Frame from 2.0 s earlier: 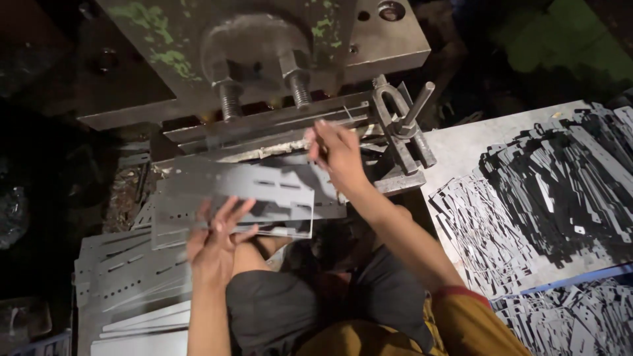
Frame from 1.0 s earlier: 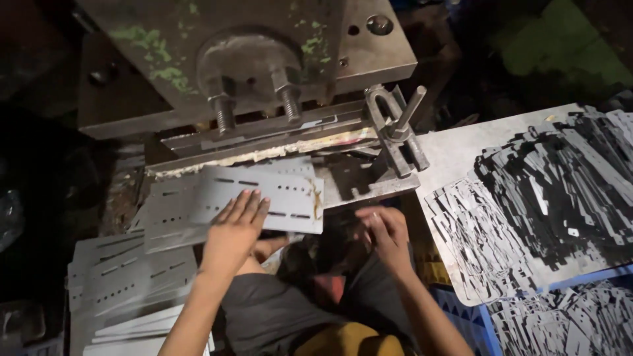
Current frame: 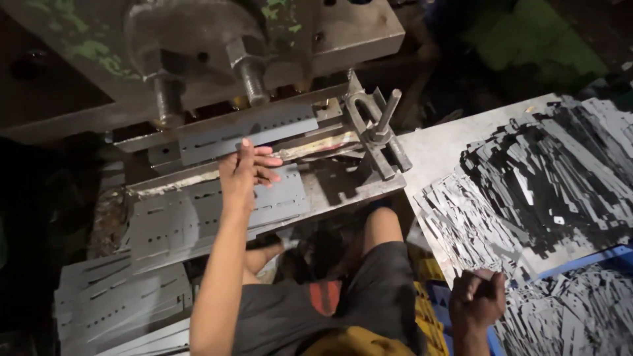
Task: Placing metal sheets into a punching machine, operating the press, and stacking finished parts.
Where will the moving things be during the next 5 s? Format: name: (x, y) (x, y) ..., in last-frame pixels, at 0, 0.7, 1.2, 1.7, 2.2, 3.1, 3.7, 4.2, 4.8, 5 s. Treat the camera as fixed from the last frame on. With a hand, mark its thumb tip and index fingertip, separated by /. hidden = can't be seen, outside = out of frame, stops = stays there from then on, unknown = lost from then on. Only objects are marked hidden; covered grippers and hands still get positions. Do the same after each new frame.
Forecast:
grey perforated metal sheet: (247, 133) (240, 128) (289, 177) (337, 259) (244, 219) (241, 133) (291, 149) hidden hidden hidden
grey perforated metal sheet: (232, 203) (158, 223) (189, 172) (242, 125) (242, 125) (326, 254) (215, 162) (252, 128) stops
grey perforated metal sheet: hidden hidden hidden (220, 200) (220, 200) (220, 200) (230, 200) (238, 200) (201, 214) (130, 231)
left hand: (245, 141)/(267, 153) (168, 271)/(170, 280) (209, 193)/(216, 197) (278, 182)/(311, 192) (222, 246)/(229, 220) (295, 240)/(319, 226) (190, 194)/(196, 170) (275, 227)/(252, 189) (208, 225)/(220, 198) (141, 266)/(154, 268)
right hand: (508, 275)/(480, 279) (340, 211)/(334, 211) (341, 185)/(333, 195) (390, 251)/(379, 258) (294, 142)/(282, 140) (363, 213)/(354, 225) (323, 167)/(323, 167) (470, 253)/(456, 252) (320, 219)/(313, 214) (313, 187)/(304, 184)

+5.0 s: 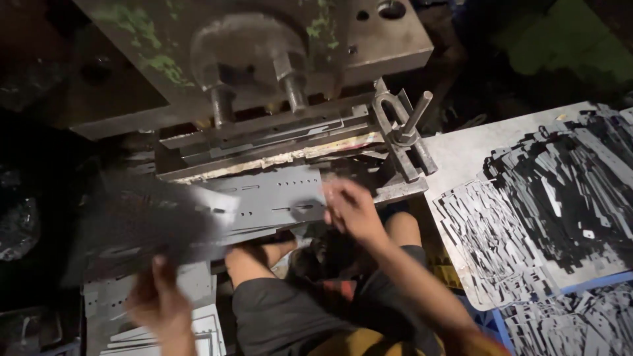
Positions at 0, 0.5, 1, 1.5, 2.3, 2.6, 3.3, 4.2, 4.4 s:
grey perforated metal sheet: (277, 137) (374, 221) (506, 235) (558, 228) hidden hidden hidden hidden hidden
grey perforated metal sheet: (153, 229) (268, 140) (268, 133) (272, 133) (272, 133) (278, 149) (354, 269) (219, 215) (236, 145)
grey perforated metal sheet: (255, 198) (255, 198) (255, 198) (255, 198) (219, 239) (201, 186) (267, 130) (270, 135) (309, 177)
left hand: (161, 264)/(173, 266) (252, 155)/(259, 167) (255, 142)/(271, 151) (283, 240)/(279, 196) (216, 269)/(217, 272) (221, 210)/(225, 216) (315, 237)/(340, 231) (205, 244)/(204, 225) (223, 178)/(235, 159)
right hand: (331, 195)/(322, 191) (445, 237)/(431, 254) (534, 268)/(511, 265) (568, 280)/(542, 274) (331, 176)/(324, 165) (320, 147)/(316, 173) (382, 227)/(367, 235) (301, 127)/(287, 143) (353, 183)/(348, 210)

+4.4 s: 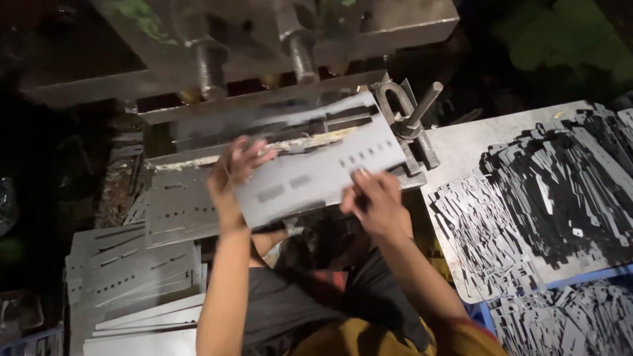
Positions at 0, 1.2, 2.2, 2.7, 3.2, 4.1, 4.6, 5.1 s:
grey perforated metal sheet: (242, 127) (349, 143) hidden hidden hidden hidden hidden hidden
grey perforated metal sheet: (316, 163) (250, 146) (278, 109) (423, 225) hidden hidden hidden hidden
grey perforated metal sheet: (252, 188) (252, 188) (168, 211) (279, 113) (280, 108) (355, 250) (344, 261) (231, 179)
grey perforated metal sheet: hidden hidden (262, 172) (262, 172) (264, 194) (279, 108) (272, 111) (297, 131)
left hand: (227, 160)/(239, 141) (231, 183)/(226, 158) (177, 248)/(175, 238) (279, 124)/(296, 137) (272, 224)/(268, 190) (259, 125)/(276, 132) (316, 241)/(337, 219) (206, 198)/(207, 171)
right hand: (360, 172)/(352, 199) (368, 162)/(362, 154) (338, 163)/(329, 154) (488, 243)/(478, 252) (434, 238)/(426, 234) (408, 245)/(399, 257) (367, 212)/(361, 228) (331, 135)/(320, 156)

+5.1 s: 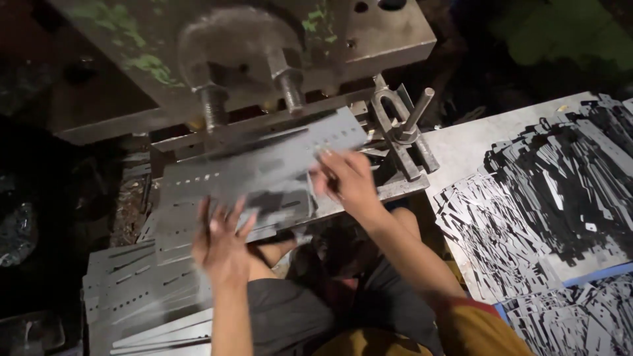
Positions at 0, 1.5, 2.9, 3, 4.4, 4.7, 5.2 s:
grey perforated metal sheet: (232, 203) (276, 131) hidden hidden hidden hidden hidden
grey perforated metal sheet: (292, 153) (325, 246) (277, 128) (277, 128) (514, 250) hidden hidden
grey perforated metal sheet: (237, 204) (237, 204) (248, 212) (205, 221) (283, 134) (265, 122) (265, 122)
left hand: (208, 224)/(208, 197) (293, 248)/(308, 213) (247, 239)/(260, 212) (215, 236)/(222, 215) (258, 146)/(276, 151) (222, 203)/(231, 198) (215, 199)/(217, 191)
right hand: (325, 154)/(317, 175) (371, 211)/(363, 222) (434, 237)/(428, 232) (393, 219)/(388, 212) (580, 285)/(555, 281) (480, 264)/(473, 257) (421, 237)/(420, 227)

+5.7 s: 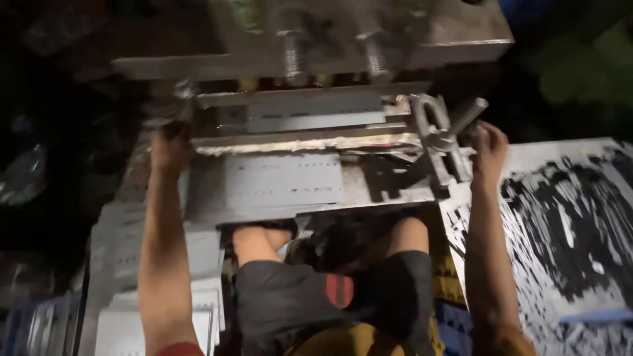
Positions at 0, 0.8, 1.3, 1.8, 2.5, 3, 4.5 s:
bundle of scrap metal frames: (487, 265) (487, 265) (487, 265) (495, 283) (454, 252) (449, 255) hidden
left hand: (184, 136)/(188, 131) (175, 102)/(180, 105) unknown
right hand: (481, 130)/(483, 125) (427, 122)/(421, 117) (467, 193)/(473, 184) (451, 305)/(496, 282) (475, 296)/(503, 300) (468, 283)/(489, 287) (494, 232)/(500, 226)

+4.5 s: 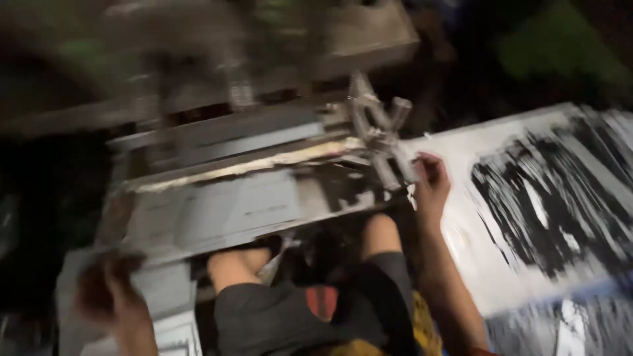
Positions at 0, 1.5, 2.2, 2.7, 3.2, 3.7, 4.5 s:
left hand: (116, 264)/(128, 272) (47, 216)/(33, 210) (86, 196)/(73, 193) (108, 198)/(103, 181) (82, 191)/(80, 182) (76, 196)/(55, 191) (90, 206)/(83, 193)
right hand: (415, 168)/(418, 159) (351, 81)/(344, 91) (337, 84)/(330, 90) (330, 83)/(324, 88) (335, 77)/(329, 63) (352, 75)/(352, 75) (340, 77)/(336, 70)

